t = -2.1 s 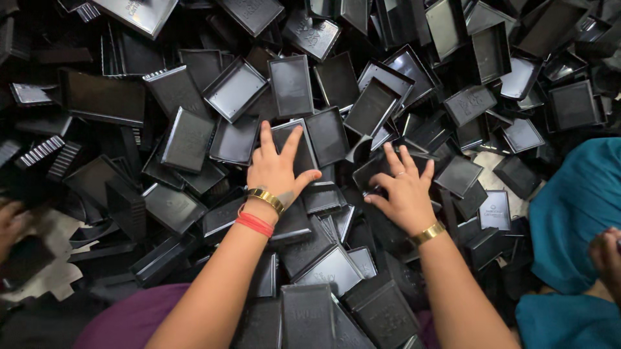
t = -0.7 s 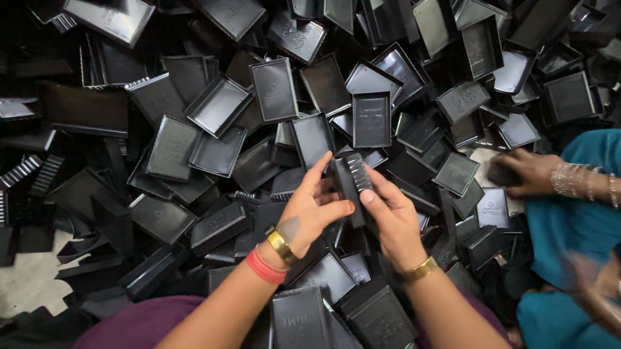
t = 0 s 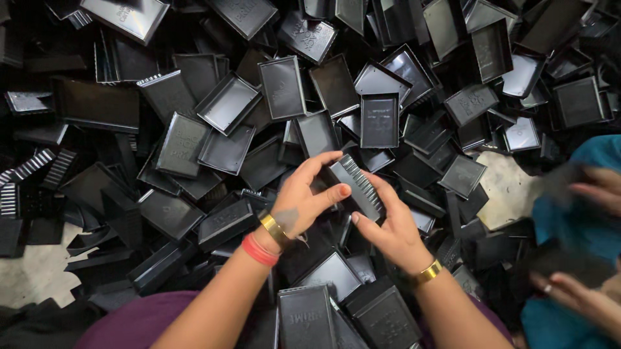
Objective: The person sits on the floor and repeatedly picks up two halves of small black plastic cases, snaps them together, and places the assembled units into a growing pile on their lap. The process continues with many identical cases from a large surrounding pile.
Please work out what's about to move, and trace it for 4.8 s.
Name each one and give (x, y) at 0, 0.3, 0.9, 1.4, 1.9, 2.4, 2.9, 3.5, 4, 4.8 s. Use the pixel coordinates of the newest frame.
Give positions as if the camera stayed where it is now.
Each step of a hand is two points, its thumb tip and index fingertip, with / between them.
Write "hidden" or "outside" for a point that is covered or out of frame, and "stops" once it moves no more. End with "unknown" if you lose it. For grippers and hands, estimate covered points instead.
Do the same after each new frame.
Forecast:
black plastic case half: (347, 190) (351, 190) (342, 193) (344, 191) (303, 281) stops
black plastic case half: (226, 147) (226, 147) (226, 147) (226, 147) (226, 147) (221, 148) (246, 126) (263, 132) (335, 165) (358, 183)
ribbed black plastic case half: hidden hidden hidden hidden hidden hidden hidden (399, 157) (363, 167) (374, 179)
left hand: (349, 190)/(338, 154) (344, 187)/(333, 162) (337, 184)/(333, 152) (334, 171)/(325, 155) (325, 189)/(330, 182) (266, 164)/(257, 154) (191, 132)/(245, 106) (267, 135)/(280, 114) (340, 166)/(337, 140) (367, 198)/(359, 142)
right hand: (353, 216)/(361, 171) (357, 206)/(366, 177) (367, 204)/(365, 167) (352, 215)/(363, 174) (408, 166)/(388, 160) (370, 183)/(378, 173) (438, 150)/(435, 137) (397, 166)/(418, 134) (379, 205)/(385, 175) (373, 209)/(382, 162)

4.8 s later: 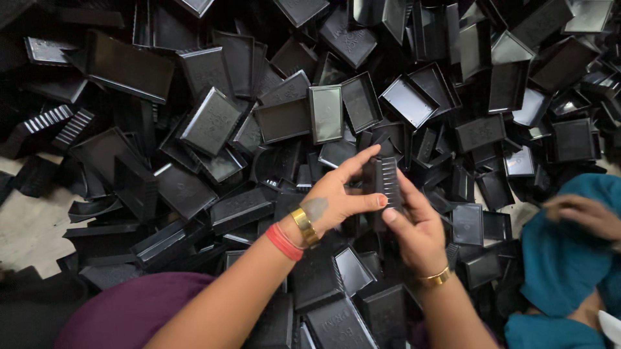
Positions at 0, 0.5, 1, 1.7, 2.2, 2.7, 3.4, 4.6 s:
black plastic case half: (374, 186) (367, 205) (315, 302) hidden hidden hidden hidden hidden
glossy black plastic case half: (326, 113) (326, 113) (330, 97) (247, 336) outside outside outside outside
ribbed black plastic case half: (361, 102) (361, 102) (362, 98) outside outside outside hidden hidden
left hand: (385, 201)/(379, 147) (369, 184)/(359, 175) (339, 110)/(317, 71) (221, 295)/(276, 270) outside/(330, 314) outside outside/(197, 320) (53, 163)/(42, 163)
right hand: (385, 213)/(396, 170) (397, 217)/(390, 183) (358, 127)/(366, 107) (489, 330)/(508, 300) outside/(441, 314) outside outside outside

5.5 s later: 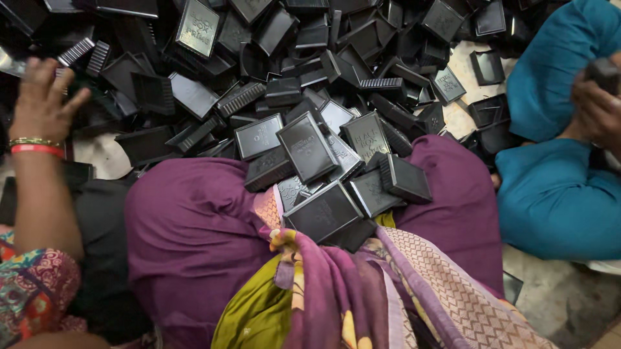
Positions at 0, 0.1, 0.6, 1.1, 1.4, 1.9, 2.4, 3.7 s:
assembled black plastic case: (259, 137) (259, 137) (259, 137) (271, 129) (268, 128) (275, 129) (280, 98) (327, 86)
assembled black plastic case: (366, 138) (366, 138) (361, 134) (404, 135) (392, 134) (392, 133) (382, 111) (397, 124)
left hand: (84, 74)/(95, 56) (75, 62)/(83, 37) (303, 148)/(316, 135) (273, 140)/(254, 132) (277, 143)/(261, 112) (281, 155)/(265, 122) (287, 99)/(294, 102) (330, 102)/(335, 93)
right hand: (501, 181)/(506, 151) (507, 176)/(510, 146) (357, 143)/(365, 123) (394, 129)/(402, 111) (381, 150)/(399, 120) (377, 127)/(377, 118) (360, 122)/(387, 93) (380, 112)/(376, 108)

